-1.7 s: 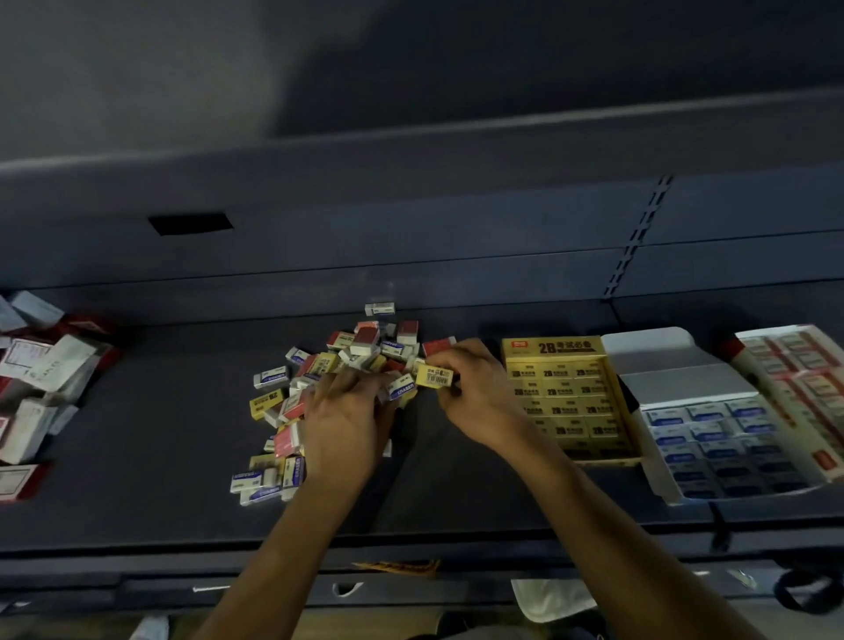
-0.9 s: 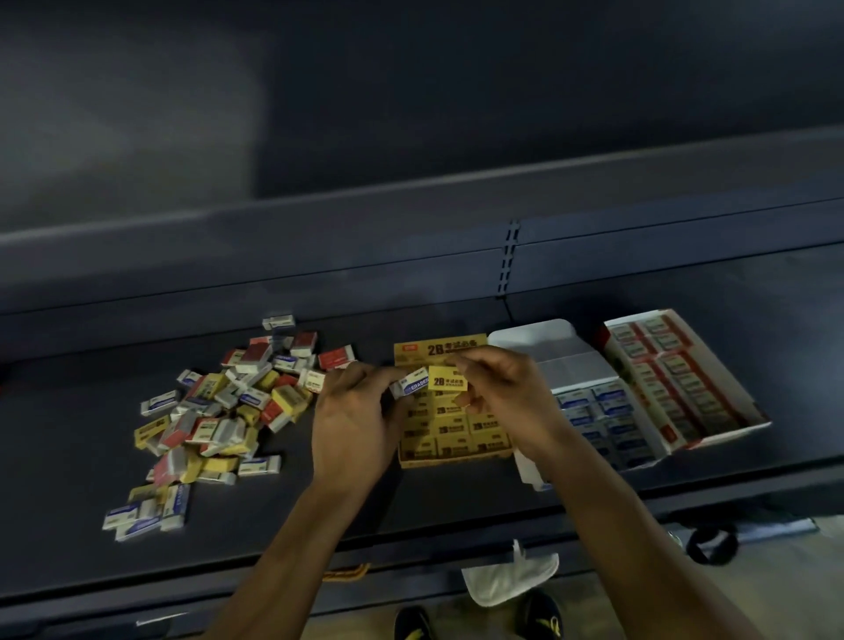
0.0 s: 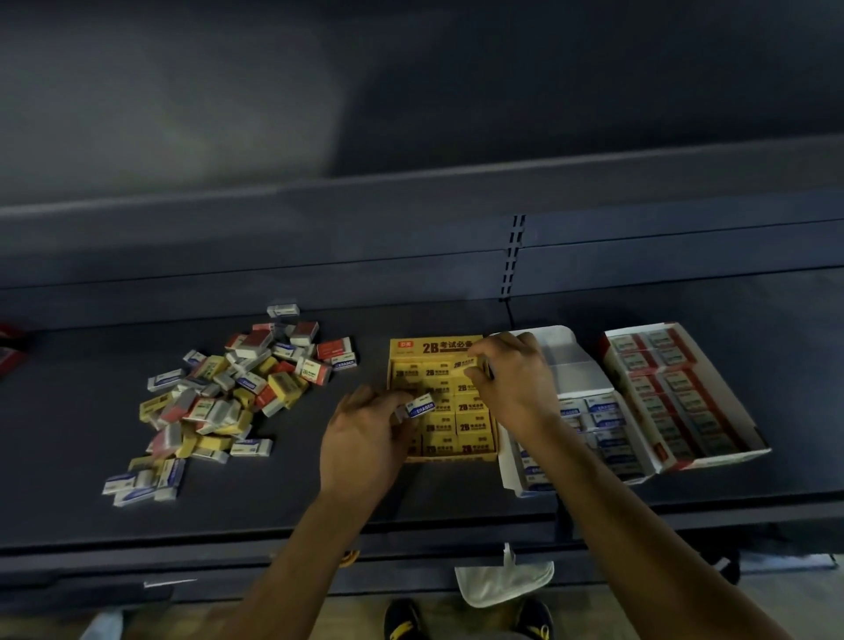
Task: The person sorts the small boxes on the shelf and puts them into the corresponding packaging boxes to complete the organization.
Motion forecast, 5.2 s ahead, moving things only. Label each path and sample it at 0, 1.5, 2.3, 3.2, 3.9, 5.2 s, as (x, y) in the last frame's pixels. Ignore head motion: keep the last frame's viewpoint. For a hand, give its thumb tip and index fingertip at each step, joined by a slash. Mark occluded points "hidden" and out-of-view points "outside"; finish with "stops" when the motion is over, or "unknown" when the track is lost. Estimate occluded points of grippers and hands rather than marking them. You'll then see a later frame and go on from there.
blue and white eraser: (418, 406) (489, 399) (538, 395) hidden hidden hidden
left hand: (410, 428)/(409, 403) (477, 416)/(483, 390) (554, 447)/(554, 429) (424, 428)/(430, 407) (258, 458)/(258, 440) (263, 423)/(254, 392)
right hand: (468, 364)/(469, 348) (541, 363)/(520, 351) (607, 394)/(590, 389) (462, 404)/(448, 398) (288, 437)/(277, 429) (316, 391)/(314, 371)

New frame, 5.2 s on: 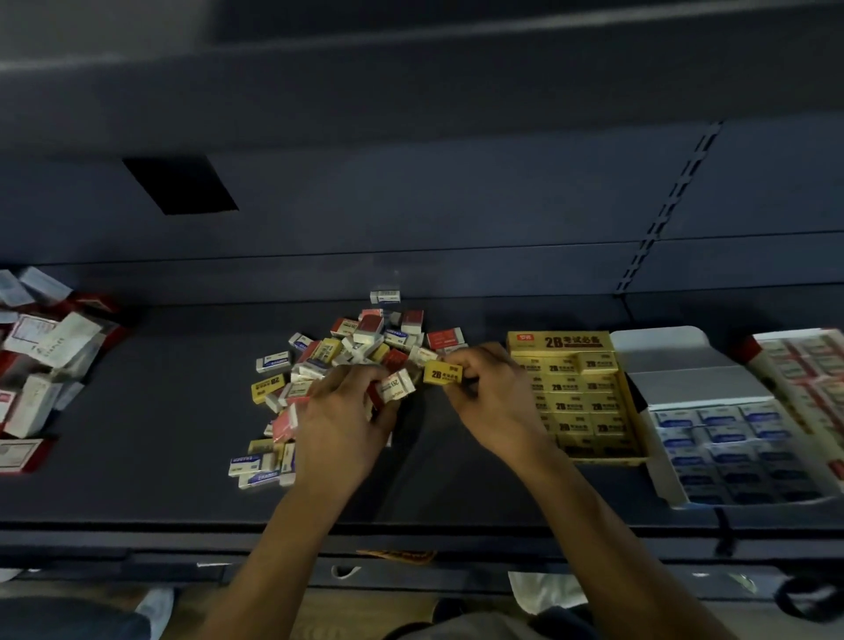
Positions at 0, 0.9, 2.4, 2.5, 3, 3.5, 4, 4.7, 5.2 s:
yellow 2B eraser: (443, 373) (564, 362) stops
red and white eraser: (394, 387) (499, 392) (712, 371) (738, 371) (824, 378) (808, 384) (814, 387) hidden hidden
left hand: (391, 412)/(384, 379) (500, 407)/(496, 383) (704, 418)/(714, 382) (725, 424)/(735, 391) outside outside outside/(836, 434) (558, 451)/(547, 407) (385, 481)/(376, 441)
right hand: (446, 381)/(442, 361) (567, 368)/(554, 344) (718, 384)/(709, 377) (739, 386)/(734, 379) (833, 393)/(817, 364) (825, 396)/(798, 373) (815, 394)/(801, 365) (586, 423)/(572, 397) (426, 467)/(416, 438)

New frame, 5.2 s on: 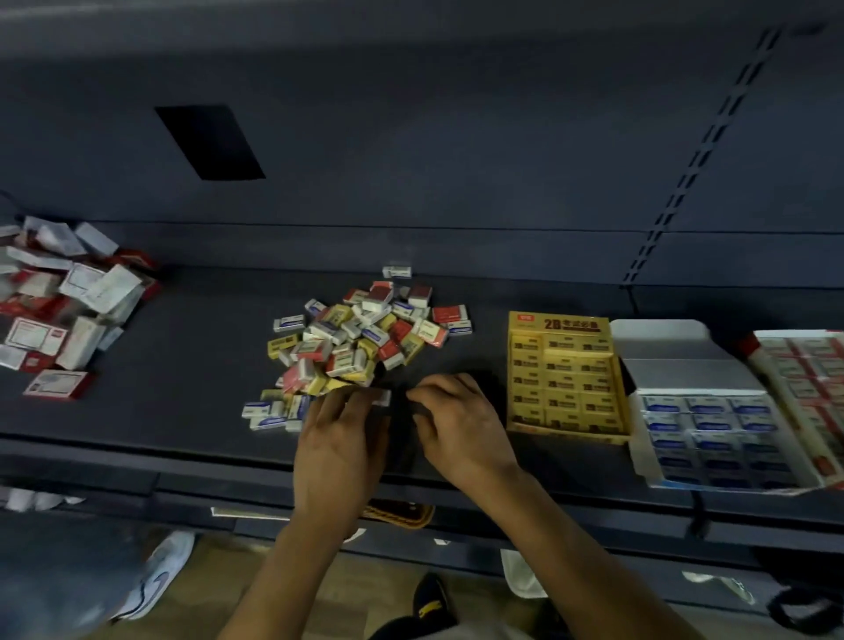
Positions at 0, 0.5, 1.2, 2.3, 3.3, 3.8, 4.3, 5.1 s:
blue and white eraser: hidden (275, 414) (331, 419) (338, 437) (448, 405) (581, 398) (671, 418) hidden
blue and white eraser: (298, 412) (298, 412) (344, 439) (363, 434) (482, 415) (621, 406) (728, 425) (671, 437)
left hand: (379, 434)/(374, 398) (266, 444)/(267, 401) (333, 427)/(327, 414) (329, 461)/(326, 438) (442, 421)/(443, 406) (574, 417)/(574, 400) (655, 434)/(661, 403) (633, 423)/(648, 406)
right hand: (418, 426)/(411, 399) (358, 432)/(354, 416) (331, 454)/(344, 419) (362, 438)/(342, 407) (478, 433)/(479, 409) (624, 422)/(623, 397) (724, 440)/(725, 406) (680, 461)/(679, 440)

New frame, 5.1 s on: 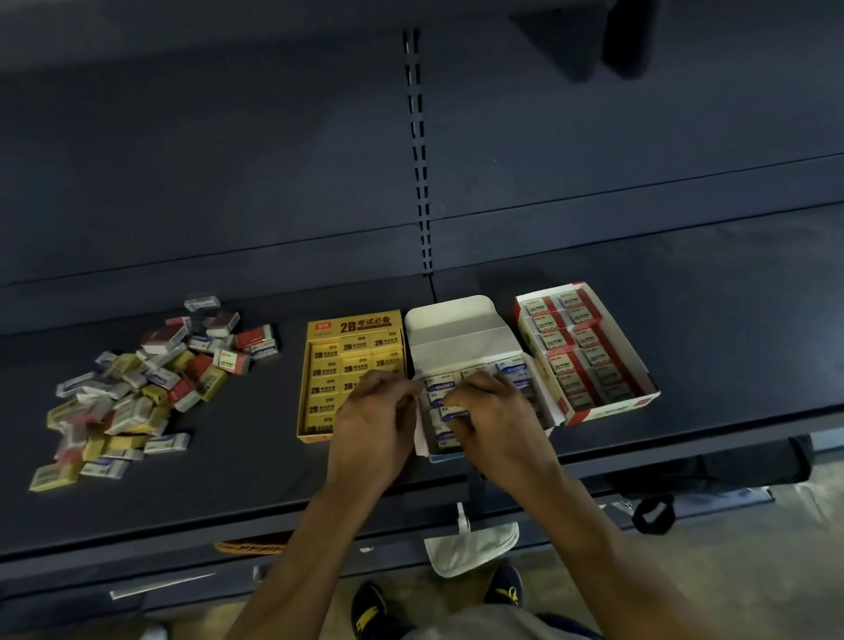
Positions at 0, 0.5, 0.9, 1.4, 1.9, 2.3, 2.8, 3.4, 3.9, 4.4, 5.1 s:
blue and white eraser: (104, 467) (104, 467) (104, 467) (104, 467) (120, 470) (130, 467) (146, 471) (149, 473) (149, 483) (189, 467) (345, 426)
blue and white eraser: (166, 443) (166, 443) (166, 443) (166, 443) (166, 443) (169, 448) (174, 469) (194, 467) (205, 471) (224, 468) (378, 420)
left hand: (409, 408)/(419, 389) (405, 422)/(417, 405) (366, 418)/(380, 394) (246, 434)/(250, 412) (117, 488)/(116, 464) (110, 500)/(116, 475) (118, 497)/(125, 460) (130, 498)/(139, 463) (155, 501)/(135, 487) (169, 494)/(169, 477) (329, 448)/(331, 423)
right hand: (459, 432)/(451, 413) (444, 420)/(441, 417) (393, 417)/(385, 410) (273, 443)/(259, 426) (183, 474)/(168, 455) (173, 487)/(169, 478) (191, 492)/(156, 477) (197, 481)/(186, 464) (208, 487)/(194, 467) (227, 482)/(215, 463) (383, 434)/(369, 406)

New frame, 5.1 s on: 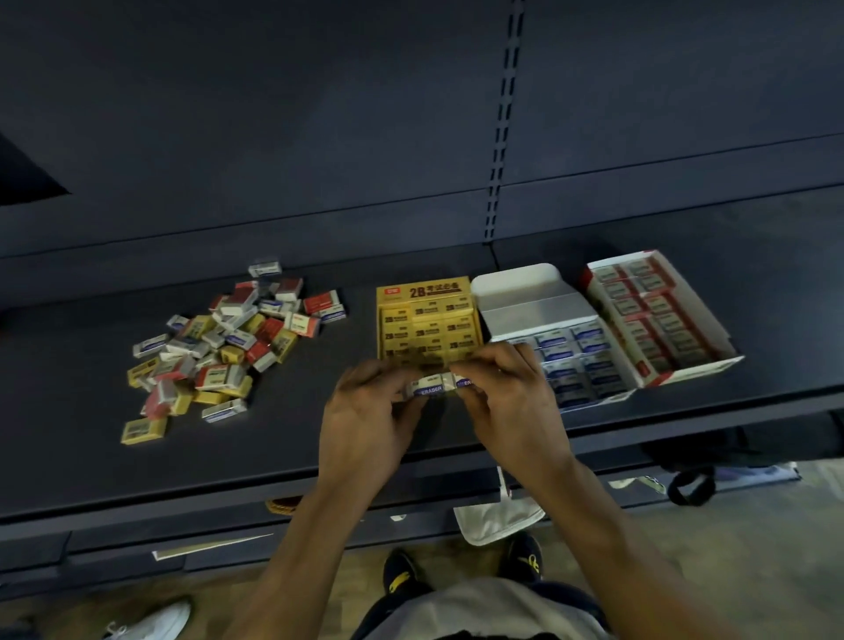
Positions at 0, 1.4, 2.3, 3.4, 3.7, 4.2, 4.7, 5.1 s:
blue and white eraser: (429, 385) (567, 368) hidden hidden hidden hidden hidden hidden
blue and white eraser: (460, 380) (596, 363) hidden hidden hidden hidden hidden hidden
blue and white eraser: (224, 410) (224, 410) (224, 410) (224, 410) (224, 409) (239, 407) (262, 397) (330, 386)
red and white eraser: (218, 377) (218, 377) (218, 377) (218, 377) (221, 376) (264, 379) (301, 380) (349, 367)
left hand: (416, 405)/(419, 381) (550, 391)/(549, 370) (466, 386)/(469, 362) (210, 440)/(214, 414) (211, 438)/(221, 402) (220, 419)/(228, 393) (242, 398)/(250, 381) (313, 382)/(319, 372)
right hand: (468, 393)/(455, 365) (602, 369)/(594, 361) (490, 377)/(477, 371) (267, 405)/(256, 379) (228, 391)/(225, 362) (273, 389)/(261, 362) (308, 394)/(297, 363) (353, 381)/(348, 350)

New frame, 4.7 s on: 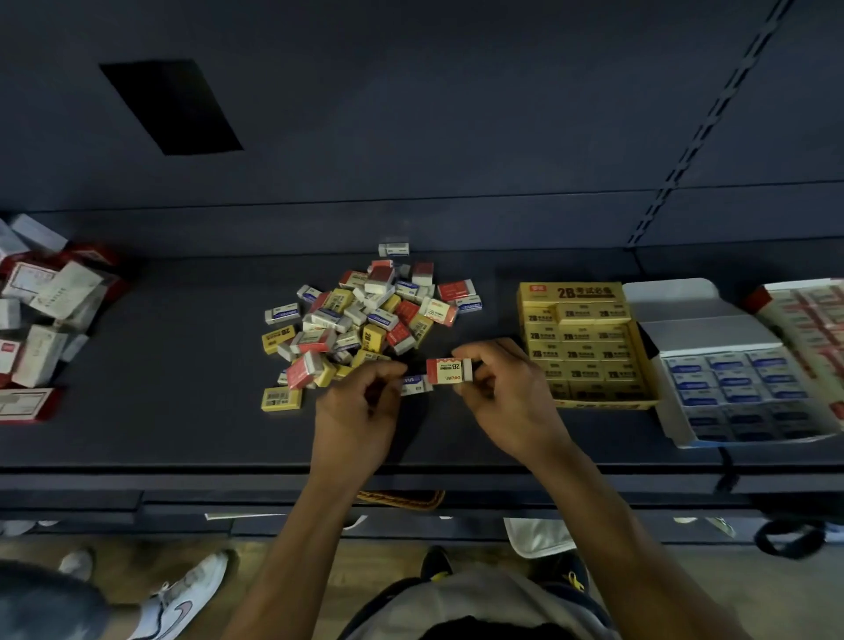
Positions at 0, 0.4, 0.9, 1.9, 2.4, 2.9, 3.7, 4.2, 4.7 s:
blue and white eraser: (414, 384) (495, 382) (619, 389) (800, 408) (768, 412) hidden hidden hidden hidden
red and white eraser: (450, 371) (512, 364) (640, 353) (834, 367) outside (840, 367) (808, 376) outside outside
left hand: (394, 382)/(407, 366) (476, 376)/(492, 367) (625, 395)/(638, 341) (792, 409)/(786, 399) (772, 425)/(778, 417) (770, 427)/(779, 413) (800, 392)/(807, 355) (841, 387)/(834, 356) outside
right hand: (457, 387)/(450, 353) (516, 380)/(514, 346) (649, 370)/(649, 335) (842, 381)/(840, 352) outside outside (833, 395)/(836, 344) outside outside

